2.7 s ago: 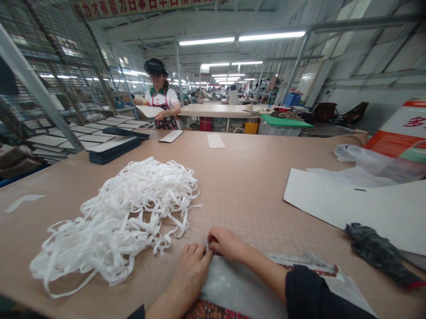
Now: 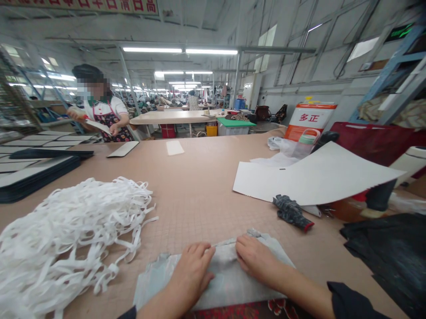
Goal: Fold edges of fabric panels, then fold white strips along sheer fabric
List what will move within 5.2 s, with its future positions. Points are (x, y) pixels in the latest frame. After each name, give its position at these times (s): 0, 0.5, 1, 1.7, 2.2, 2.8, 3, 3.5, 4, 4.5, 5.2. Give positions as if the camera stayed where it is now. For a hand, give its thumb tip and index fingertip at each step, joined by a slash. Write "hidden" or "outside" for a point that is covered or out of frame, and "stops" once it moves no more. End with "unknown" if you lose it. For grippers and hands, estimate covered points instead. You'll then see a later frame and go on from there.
sheer gray fabric panel: (223, 275) (219, 278) (187, 269) hidden hidden hidden hidden hidden hidden hidden hidden
white fabric strip: hidden hidden (141, 223) (179, 224) (231, 199) (205, 218) (213, 230) (213, 259) (203, 243) (216, 253) (215, 251)
left hand: (208, 277)/(216, 256) (171, 272)/(175, 266) (178, 278)/(173, 285) (161, 239)/(162, 247) (140, 220)/(144, 222) (201, 226)/(204, 232) (178, 252)/(177, 258) (160, 272)/(158, 279) (163, 259)/(157, 271) (161, 261)/(157, 269) (161, 256)/(160, 264)
right hand: (242, 256)/(238, 258) (272, 248)/(263, 249) unknown

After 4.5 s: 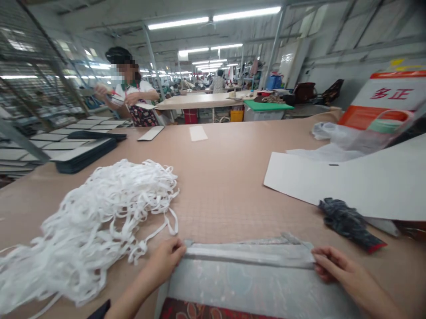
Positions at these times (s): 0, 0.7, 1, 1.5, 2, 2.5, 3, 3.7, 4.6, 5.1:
white fabric strip: (246, 255) (244, 252) (242, 257) (261, 251) (301, 261) (227, 268) (241, 260) (233, 253) (231, 245) (232, 245)
left hand: (184, 249)/(181, 256) (184, 244)/(183, 250) (187, 222)/(187, 223) (270, 297)/(266, 293) (229, 263)/(228, 275) (250, 266)/(246, 274) (198, 245)/(202, 250) (190, 249)/(190, 251) (184, 250)/(184, 254) (185, 250)/(191, 249)
right hand: (310, 255)/(309, 254) (310, 262)/(305, 258) (316, 316)/outside (272, 288)/(255, 269) (294, 253)/(281, 251) (265, 298)/(249, 287) (287, 266)/(292, 279) (280, 258)/(278, 259) (275, 251)/(273, 250) (275, 249)/(274, 250)

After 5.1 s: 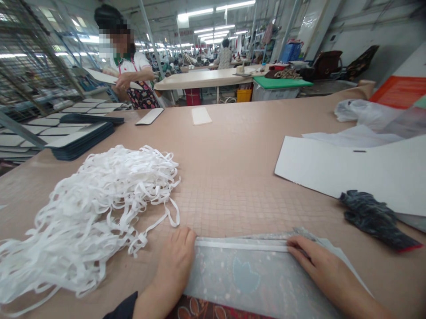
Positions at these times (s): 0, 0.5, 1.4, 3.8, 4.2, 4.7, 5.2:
sheer-backed patterned fabric panel: (246, 275) (246, 275) (246, 275) (278, 272) (294, 272) (296, 264) (294, 263)
white fabric strip: (241, 245) (244, 243) (238, 244) (270, 243) (268, 242) (275, 240) (275, 238)
left hand: (187, 246)/(194, 244) (192, 258)/(217, 245) (262, 258)/(271, 249) (227, 245)/(235, 242) (333, 252)/(327, 246) (333, 245)/(331, 246) (326, 249)/(335, 242)
right hand: (290, 249)/(287, 248) (293, 245)/(291, 250) (297, 244)/(292, 246) (357, 261)/(342, 255) (361, 264)/(355, 263) (348, 245)/(337, 228) (347, 243)/(340, 236)

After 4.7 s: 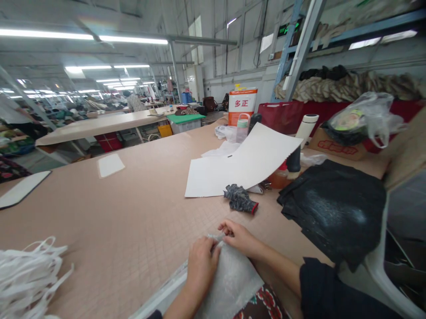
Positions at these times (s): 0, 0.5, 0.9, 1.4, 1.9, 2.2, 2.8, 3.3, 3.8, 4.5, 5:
sheer-backed patterned fabric panel: (203, 288) (202, 287) (201, 289) (200, 291) (193, 295) (195, 303) outside outside outside outside outside
white fabric strip: (180, 279) (181, 276) (180, 278) (179, 281) (170, 287) (168, 296) (171, 292) hidden hidden hidden hidden
left hand: (217, 248)/(218, 249) (217, 254)/(221, 242) (217, 254)/(221, 243) (217, 253)/(221, 243) (209, 253)/(213, 254) (209, 262)/(215, 261) (157, 309)/(166, 312) outside outside outside outside
right hand: (227, 239)/(219, 230) (227, 238)/(221, 236) (222, 235)/(221, 236) (219, 234)/(218, 234) (225, 243)/(218, 247) (223, 258)/(214, 259) (217, 264)/(212, 266) (220, 269)/(211, 270) outside outside outside

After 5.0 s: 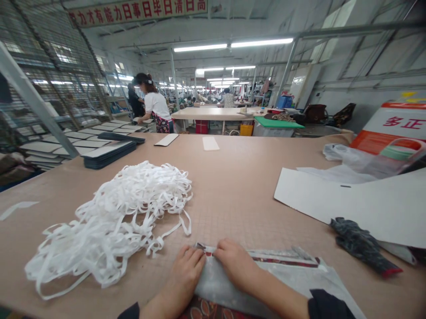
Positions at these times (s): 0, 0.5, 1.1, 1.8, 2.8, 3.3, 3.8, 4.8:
sheer-backed patterned fabric panel: (253, 285) (252, 284) (250, 287) (256, 289) (254, 288) (257, 286) (255, 285) (261, 281)
left hand: (203, 264)/(209, 259) (195, 260)/(204, 256) (192, 253)/(194, 242) (207, 261)/(202, 262) (200, 257)/(204, 255) (198, 260)/(205, 250) (198, 259)/(205, 249) (201, 250)/(208, 247)
right hand: (218, 259)/(215, 262) (208, 261)/(206, 261) (212, 253)/(208, 254) (214, 266)/(213, 265) (208, 246)/(202, 248) (204, 244)/(201, 246) (206, 244)/(203, 244) (310, 280)/(290, 264)

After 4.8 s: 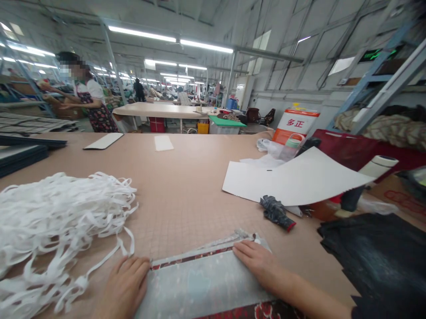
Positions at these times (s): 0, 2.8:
left hand: (141, 277)/(152, 269) (102, 272)/(119, 248)
right hand: (245, 261)/(231, 253) (128, 259)/(126, 262)

